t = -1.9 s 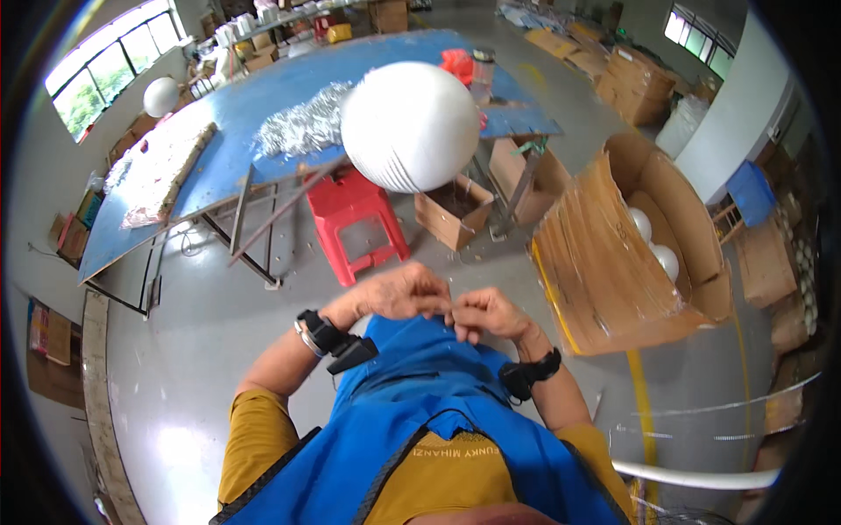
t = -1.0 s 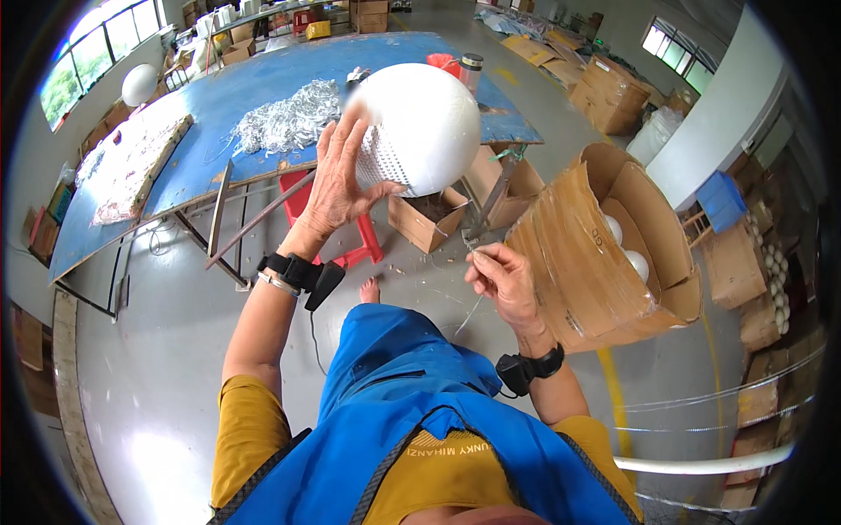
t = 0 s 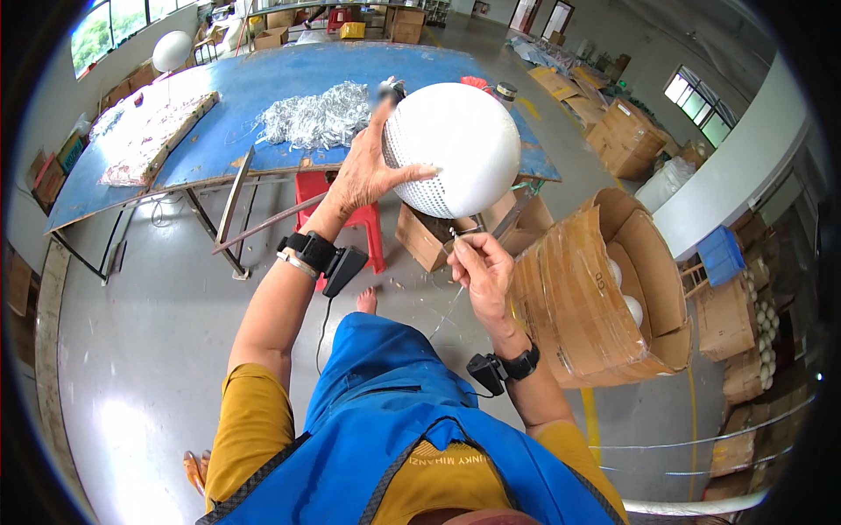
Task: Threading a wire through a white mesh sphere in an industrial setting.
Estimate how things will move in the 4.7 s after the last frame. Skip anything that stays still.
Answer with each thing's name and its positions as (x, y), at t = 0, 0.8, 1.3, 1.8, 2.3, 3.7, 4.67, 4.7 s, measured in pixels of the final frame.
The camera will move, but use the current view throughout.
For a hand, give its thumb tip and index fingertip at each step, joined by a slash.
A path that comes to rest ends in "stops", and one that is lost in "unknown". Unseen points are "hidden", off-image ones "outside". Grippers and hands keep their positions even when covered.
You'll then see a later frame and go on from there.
silver beaded strand: (456, 240) (436, 180) (439, 179) (439, 177) (477, 249) (471, 228) (476, 253) (475, 251)
left hand: (432, 175)/(388, 101) (424, 160)/(397, 112) (431, 164)/(403, 115) (438, 164)/(404, 117) (437, 148)/(401, 108) (431, 137)/(392, 107) (427, 155)/(394, 114) (426, 153)/(392, 112)
right hand: (461, 244)/(456, 245) (439, 178)/(434, 180) (444, 175)/(441, 181) (442, 171)/(440, 183) (490, 278)/(485, 287) (478, 244)/(474, 250) (487, 289)/(482, 295) (485, 287)/(480, 293)

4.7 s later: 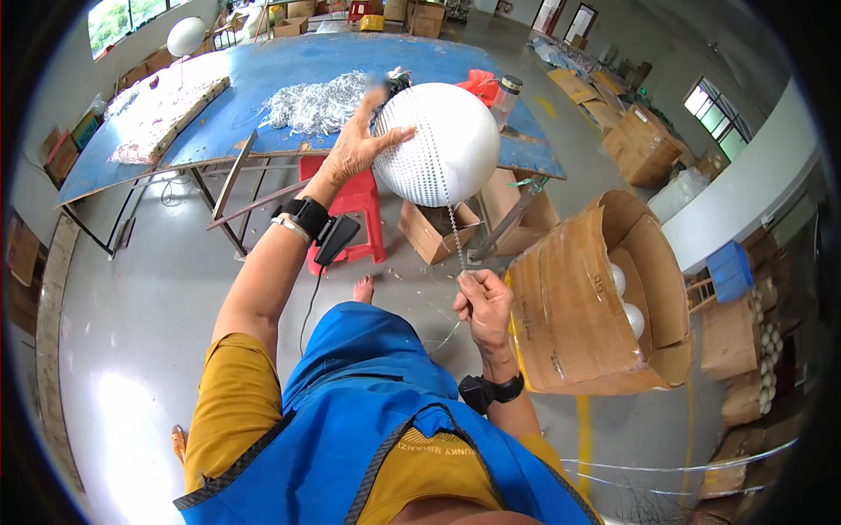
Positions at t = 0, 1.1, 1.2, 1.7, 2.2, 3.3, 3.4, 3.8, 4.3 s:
large white foam sphere: (436, 144) (439, 157) (439, 155) (436, 149) (437, 151) (437, 149) (437, 149) (442, 163) (439, 157)
silver beaded strand: (457, 239) (460, 260) (457, 253) (467, 259) (457, 248) (454, 266) (450, 266) (443, 273) (444, 265)
left hand: (411, 136)/(384, 97) (424, 140)/(402, 128) (422, 138)/(404, 127) (430, 177)/(402, 127) (424, 160)/(396, 122) (427, 154)/(397, 107) (423, 146)/(397, 111) (425, 166)/(405, 125) (421, 153)/(399, 124)
right hand: (466, 277)/(461, 283) (463, 303)/(456, 309) (460, 296)/(453, 301) (472, 313)/(466, 315) (460, 290)/(453, 295) (453, 323)/(446, 327) (449, 322)/(443, 325) (439, 323)/(433, 326) (441, 315)/(433, 319)

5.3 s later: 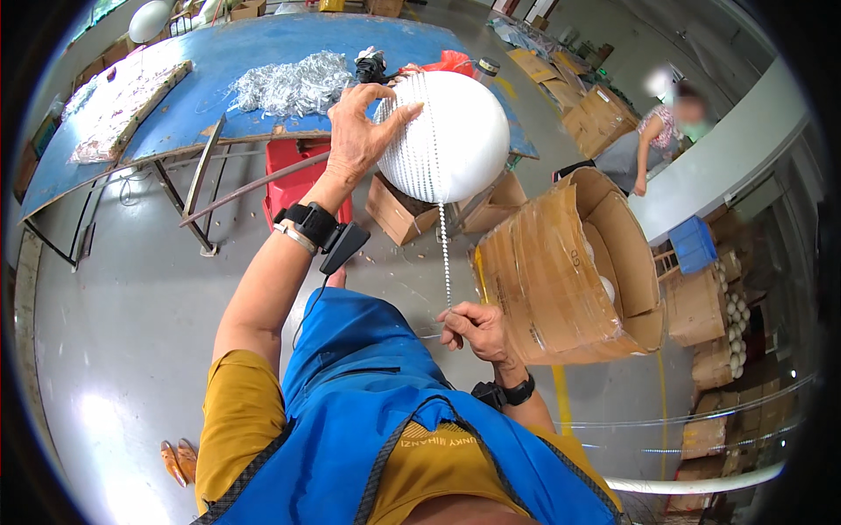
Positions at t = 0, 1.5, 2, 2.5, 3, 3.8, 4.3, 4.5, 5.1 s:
silver beaded strand: (445, 256) (449, 231) (452, 257) (453, 241) (457, 220) (453, 193) (464, 236) (464, 242) (460, 222)
left hand: (418, 116)/(392, 98) (420, 124)/(392, 95) (401, 87)/(387, 97) (405, 84)/(376, 74) (414, 110)/(379, 85) (416, 112)/(372, 76) (411, 81)/(392, 87) (416, 107)/(388, 89) (419, 96)/(399, 99)
right hand: (450, 318)/(440, 320) (455, 262)/(443, 268) (465, 311)/(455, 316) (463, 285)/(452, 290) (465, 249)/(455, 257) (459, 197)/(445, 206) (477, 283)/(466, 288) (477, 285)/(466, 290) (467, 249)/(455, 254)

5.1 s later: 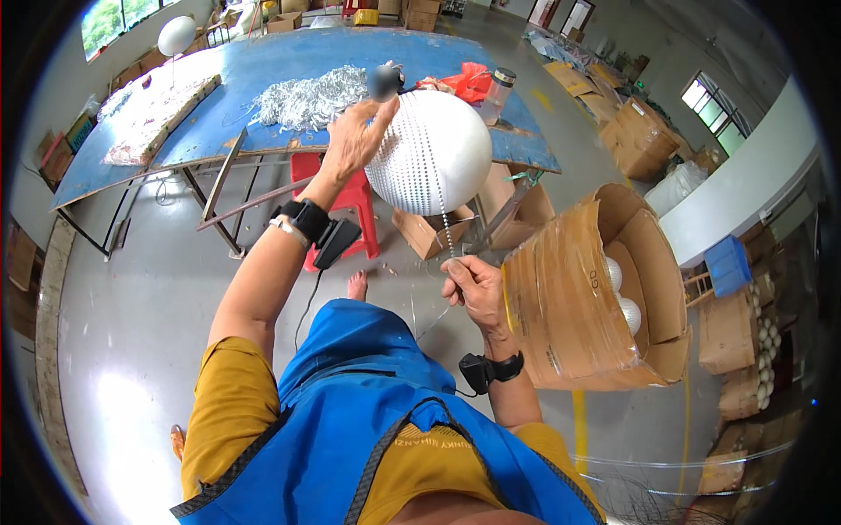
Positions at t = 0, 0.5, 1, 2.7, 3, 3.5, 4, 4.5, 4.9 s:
silver beaded strand: (448, 236) (445, 229) (440, 226) (437, 253) (432, 247) (434, 260) (437, 283) (439, 293) (435, 283)
left hand: (402, 109)/(390, 113) (415, 130)/(383, 98) (415, 163)/(385, 109) (414, 124)/(386, 94) (411, 127)/(395, 113) (408, 123)/(382, 93) (409, 110)/(396, 112) stops
right hand: (454, 264)/(443, 269) (448, 254)/(436, 260) (442, 245)/(430, 250) (434, 293)/(425, 298) (429, 276)/(420, 281) (431, 306)/(422, 311) (436, 344)/(426, 349) (429, 377)/(421, 375) (430, 344)/(420, 348)

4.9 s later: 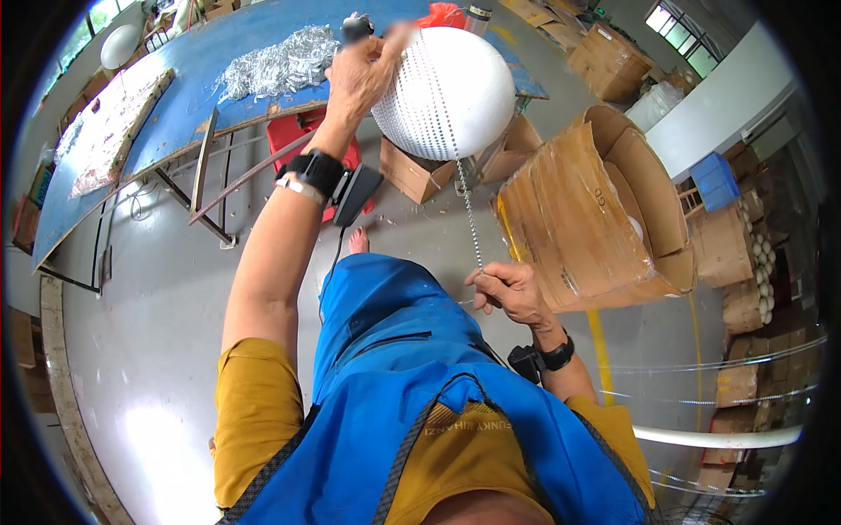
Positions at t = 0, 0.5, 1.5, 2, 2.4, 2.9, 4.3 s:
silver beaded strand: (470, 217) (460, 193) (463, 176) (459, 168) (465, 184) (457, 172) (463, 161)
left hand: (410, 46)/(391, 50) (405, 51)/(371, 37) (411, 66)/(376, 49) (399, 46)/(376, 45) (394, 43)/(378, 45) (404, 49)/(374, 46) (403, 53)/(385, 45)
right hand: (478, 279)/(467, 286) (466, 235)/(456, 243) (468, 198)/(459, 207) (467, 191)/(456, 198) (484, 227)/(470, 233) (469, 197)/(457, 204) (470, 188)/(456, 198)

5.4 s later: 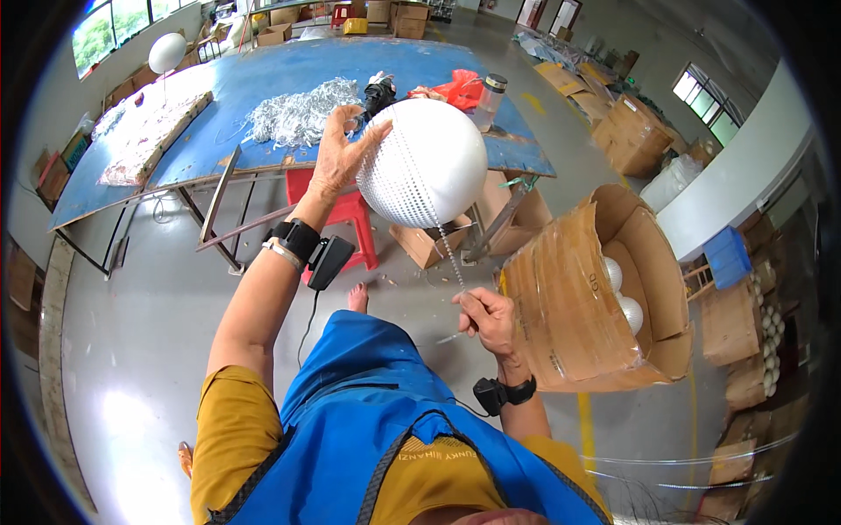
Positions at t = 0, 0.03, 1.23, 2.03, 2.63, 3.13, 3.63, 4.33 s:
silver beaded strand: (453, 260) (454, 261) (448, 241) (444, 235) (454, 269) (445, 257) stops
left hand: (388, 129)/(360, 110) (386, 126)/(359, 109) (387, 132)/(356, 108) (391, 149)/(374, 114) (399, 120)/(383, 120) (393, 136)/(366, 112) (414, 164)/(376, 118) (417, 162)/(381, 118)
right hand: (463, 295)/(452, 302) (465, 301)/(453, 308) (455, 258)/(444, 266) (452, 251)/(440, 257) (463, 309)/(452, 314) (451, 287)/(441, 294) (441, 277)/(431, 283) (444, 272)/(432, 281)

